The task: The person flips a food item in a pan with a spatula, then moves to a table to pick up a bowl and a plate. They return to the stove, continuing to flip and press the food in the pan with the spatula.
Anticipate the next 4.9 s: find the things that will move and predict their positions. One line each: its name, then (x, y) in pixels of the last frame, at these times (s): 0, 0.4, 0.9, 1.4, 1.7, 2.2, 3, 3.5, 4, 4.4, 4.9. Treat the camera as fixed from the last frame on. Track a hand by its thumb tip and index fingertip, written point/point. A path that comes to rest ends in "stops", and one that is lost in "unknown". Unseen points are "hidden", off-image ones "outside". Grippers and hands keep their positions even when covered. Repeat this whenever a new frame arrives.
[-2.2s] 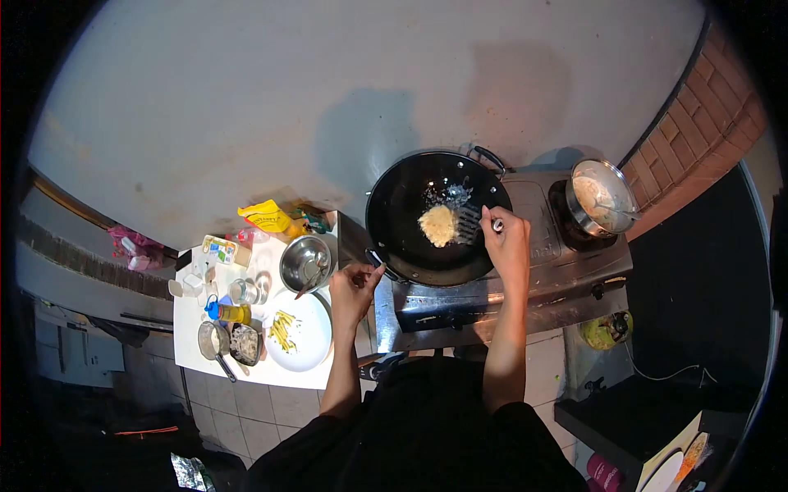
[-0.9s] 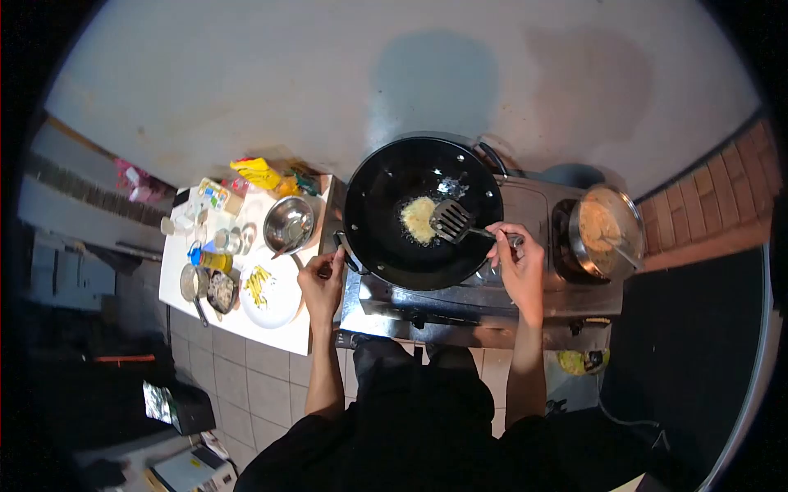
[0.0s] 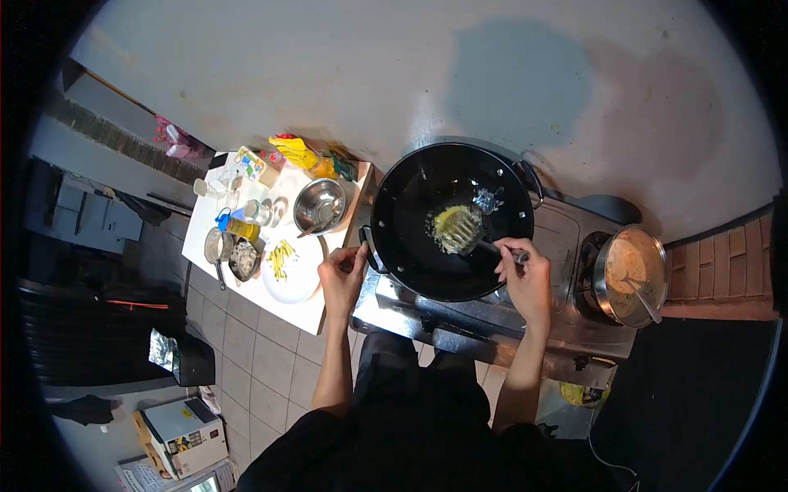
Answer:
slotted metal spatula: (475, 240) (473, 240) (453, 251) (459, 255) (459, 259) (458, 259) (457, 258) (472, 251) (461, 253) (456, 252) (451, 251)
golden fried patty: (453, 226) (453, 226) (453, 226) (453, 226) (453, 226) (453, 226) (453, 226) (463, 234) (451, 235) (445, 233) (437, 230)
right hand: (501, 249)/(500, 244) (502, 250)/(499, 245) (486, 256)/(482, 254) (495, 263)/(490, 262) (493, 268)/(488, 267) (490, 270)/(487, 270) (482, 266)/(481, 266) (500, 249)/(501, 250) (496, 256)/(492, 256) (508, 260)/(501, 258) (478, 268)/(477, 263)

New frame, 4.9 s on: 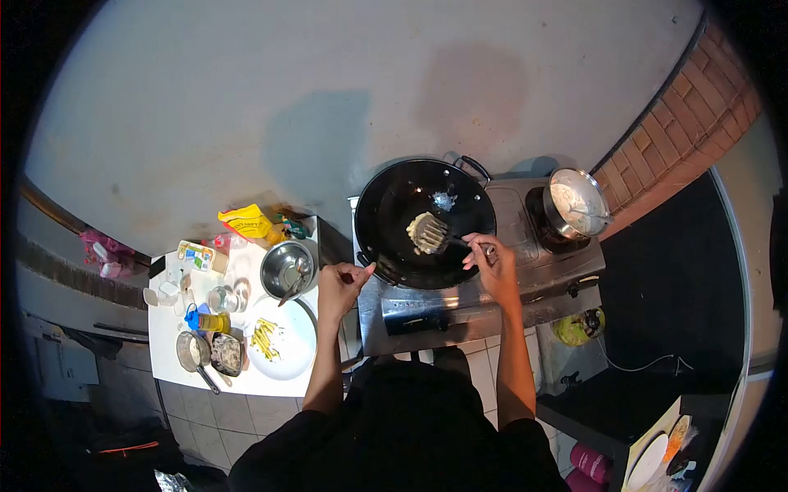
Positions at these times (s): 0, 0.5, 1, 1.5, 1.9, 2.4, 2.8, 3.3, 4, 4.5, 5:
slotted metal spatula: (446, 239) (446, 232) (458, 226) (447, 236) (442, 238) (442, 236) (442, 233) (450, 222) (464, 238) stops
left hand: (372, 263)/(362, 276) (372, 263)/(361, 275) (371, 264)/(361, 275) (371, 264)/(361, 278) (372, 265)/(362, 278) (372, 270)/(363, 277) (370, 282)/(363, 278) (366, 285)/(359, 281) (373, 283)/(364, 285) stops
right hand: (473, 241)/(470, 238) (470, 237)/(468, 234) (483, 236)/(481, 232) (478, 233)/(473, 232) (466, 236)/(465, 235) (460, 235)/(459, 234) (456, 238)/(455, 231) (470, 237)/(467, 231) (490, 225)/(485, 225) (482, 226)/(479, 230) (481, 222)/(480, 225)

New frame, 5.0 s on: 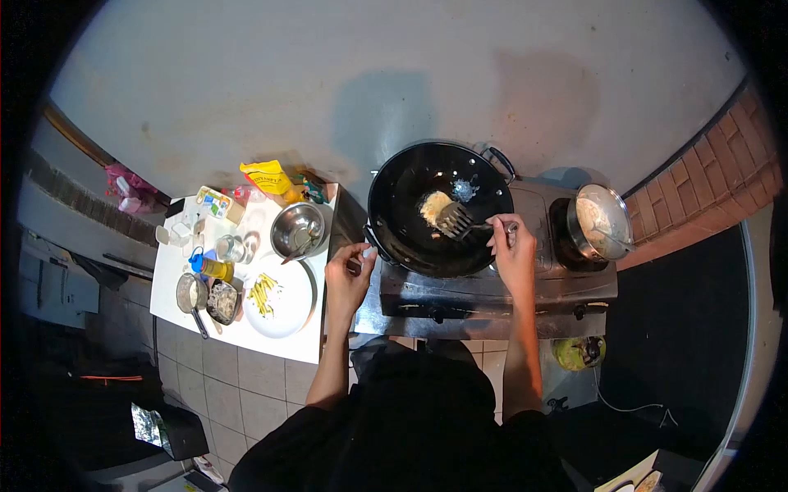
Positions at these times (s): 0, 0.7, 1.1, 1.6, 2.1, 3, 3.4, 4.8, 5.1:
slotted metal spatula: (469, 226) (491, 209) (462, 217) (463, 213) (462, 209) (495, 215) (504, 198) (486, 219) (488, 211)
golden fried patty: (436, 209) (436, 209) (423, 214) (421, 211) (419, 209) (457, 213) (457, 213) (448, 224) (442, 219)
left hand: (374, 252)/(367, 247) (372, 246)/(365, 242) (370, 247)/(364, 241) (366, 246)/(360, 238) (365, 249)/(359, 241) (378, 262)/(368, 254) (379, 256)/(366, 248) (358, 234)/(356, 226) (369, 242)/(357, 228)
right hand: (496, 217)/(494, 220) (502, 208)/(505, 205) (487, 201)/(485, 205) (497, 195)/(493, 198) (484, 192)/(484, 196) (506, 219)/(507, 212) (515, 219)/(518, 209) (511, 224)/(510, 220) (501, 223)/(501, 212)

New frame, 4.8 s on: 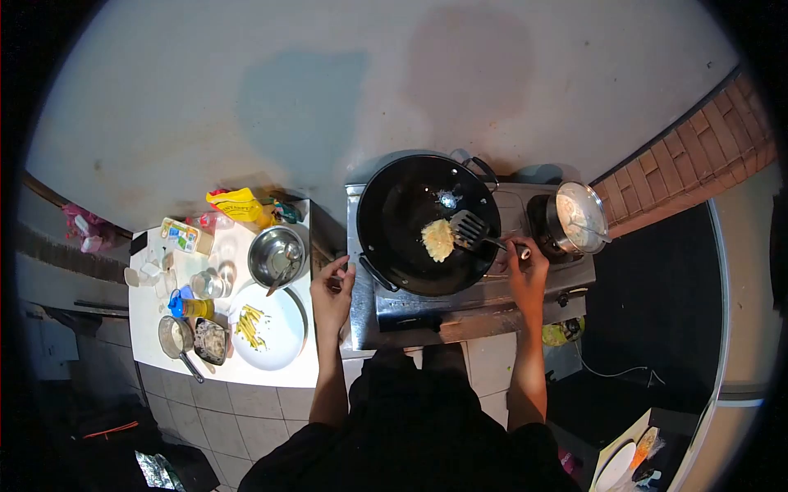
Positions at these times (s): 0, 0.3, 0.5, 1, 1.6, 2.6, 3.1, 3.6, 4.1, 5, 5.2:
slotted metal spatula: (483, 237) (484, 231) (483, 224) (488, 223) (468, 223) (326, 236) (286, 265) stops
left hand: (354, 264)/(349, 255) (365, 271)/(350, 258) (368, 274)/(353, 261) (373, 275)/(361, 267) (373, 273)/(365, 265) (279, 299)/(271, 293) (269, 281)/(264, 286) (278, 282)/(278, 296) (281, 290)/(285, 293) (255, 288)/(260, 290) (260, 287)/(264, 288)
right hand: (508, 241)/(506, 237) (498, 241)/(497, 231) (497, 235)/(496, 223) (501, 235)/(500, 225) (519, 225)/(515, 224) (369, 224)/(364, 224) (288, 257)/(288, 252) (298, 263)/(293, 257) (296, 263)/(291, 260) (306, 281)/(300, 277) (311, 289)/(306, 284)

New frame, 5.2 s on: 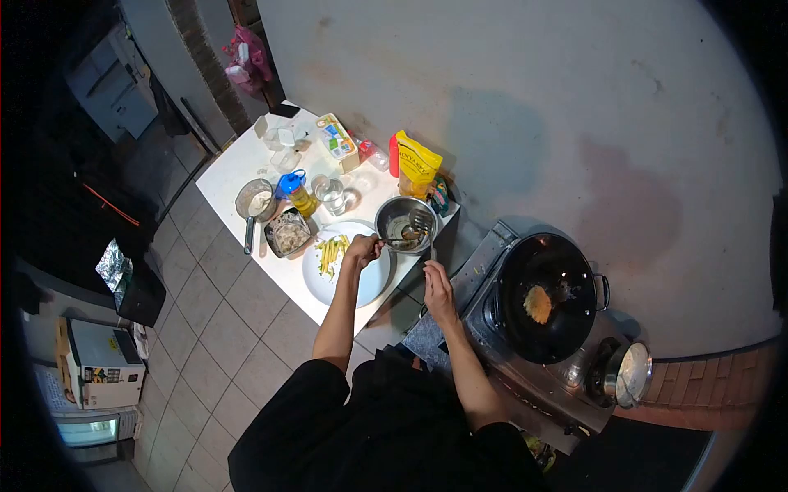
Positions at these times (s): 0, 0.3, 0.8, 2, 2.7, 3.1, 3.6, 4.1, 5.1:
slotted metal spatula: (430, 236) (426, 236) (435, 238) (429, 241) (441, 228) (439, 232) (435, 234) (438, 238) (448, 229)
left hand: (377, 233)/(380, 238) (376, 228)/(380, 235) (375, 233)/(380, 237) (379, 238)/(383, 239) (386, 246)/(392, 248) (384, 243)/(390, 248) (395, 252)/(395, 259) (407, 266)/(404, 269) (385, 254)/(388, 258)
right hand: (428, 271)/(428, 265) (425, 274)/(424, 268) (430, 274)/(429, 267) (430, 275)/(428, 267) (447, 249)/(445, 244) (446, 247)/(445, 242) (438, 247)/(436, 243) (438, 249)/(437, 245) (448, 252)/(448, 246)

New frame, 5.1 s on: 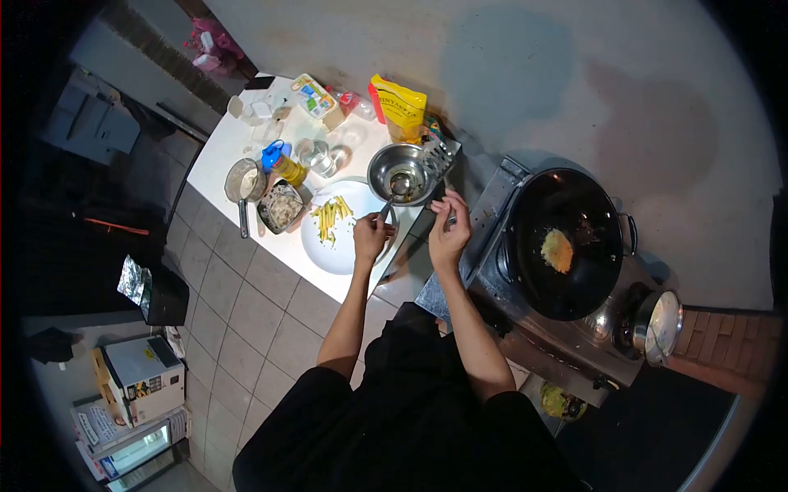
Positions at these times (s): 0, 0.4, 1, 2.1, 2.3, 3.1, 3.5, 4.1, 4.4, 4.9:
slotted metal spatula: (442, 176) (517, 201) (615, 303) (602, 279) (612, 278) (618, 286) (596, 280) stops
metal spoon: (392, 199) (395, 196) (410, 196) stops
left hand: (381, 211)/(386, 214) (387, 195)/(391, 202) (399, 199)/(387, 195) (506, 248)/(491, 240) (506, 244)/(488, 241) stops
right hand: (446, 202)/(445, 194) (508, 259)/(515, 251) (634, 318)/(634, 313) (610, 281)/(610, 278) (628, 285)/(627, 280) (624, 289)/(629, 286) (617, 278)/(615, 279) (619, 283)/(616, 285) (622, 280)/(620, 283) (623, 276)/(617, 281)

